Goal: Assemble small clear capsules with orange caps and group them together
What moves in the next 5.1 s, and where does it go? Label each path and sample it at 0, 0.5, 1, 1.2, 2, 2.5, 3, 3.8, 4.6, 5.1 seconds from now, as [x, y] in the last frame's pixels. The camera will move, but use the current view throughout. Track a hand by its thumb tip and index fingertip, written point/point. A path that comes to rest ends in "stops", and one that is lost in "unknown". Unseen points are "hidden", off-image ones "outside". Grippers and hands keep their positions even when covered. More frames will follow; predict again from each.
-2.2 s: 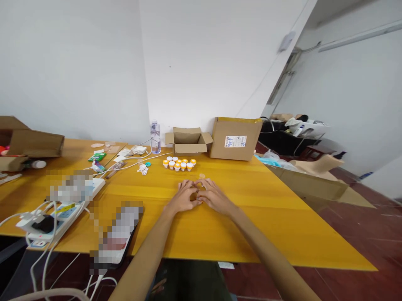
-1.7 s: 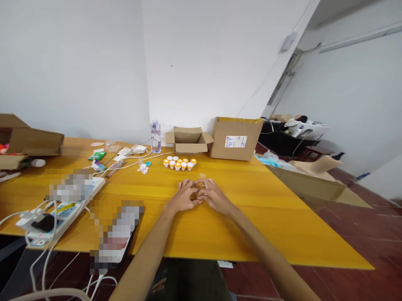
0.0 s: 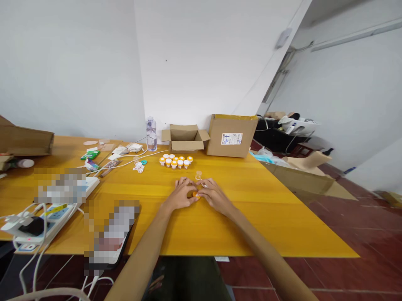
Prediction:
right hand: [198, 193]/[195, 197] [203, 190]/[199, 191] [203, 190]/[200, 193] [203, 191]/[200, 194] [203, 191]/[200, 195] [199, 193]/[197, 196] [197, 194]/[196, 197] [197, 194]/[195, 198] [200, 196]/[193, 198] [201, 186]/[196, 188]

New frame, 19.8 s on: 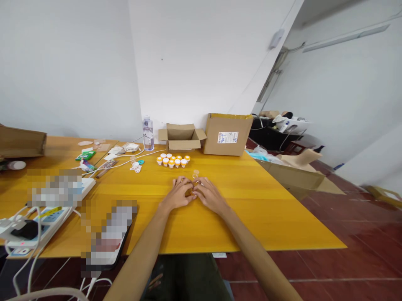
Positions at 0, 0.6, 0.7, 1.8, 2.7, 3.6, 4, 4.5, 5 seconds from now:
left hand: [195, 197]/[195, 194] [195, 197]/[195, 194] [195, 197]/[195, 195] [193, 196]/[194, 192] [190, 192]/[192, 186] [181, 185]/[185, 186] [179, 181]/[184, 182] [179, 181]/[182, 182] [183, 183]/[186, 185]
right hand: [194, 191]/[192, 193] [194, 191]/[192, 193] [194, 191]/[192, 193] [204, 182]/[201, 181] [199, 185]/[194, 185] [201, 185]/[195, 186] [201, 183]/[196, 185] [198, 184]/[194, 184] [202, 184]/[198, 183]

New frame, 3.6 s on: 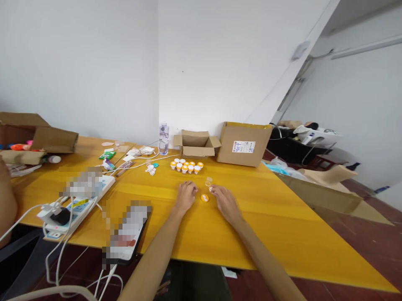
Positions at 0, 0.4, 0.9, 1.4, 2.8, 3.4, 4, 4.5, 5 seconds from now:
left hand: [193, 190]/[198, 192] [192, 186]/[197, 188] [192, 186]/[196, 188] [196, 189]/[199, 191] [206, 203]/[208, 197] [207, 196]/[208, 191] [208, 201]/[210, 190] [205, 203]/[209, 195] [206, 203]/[209, 196]

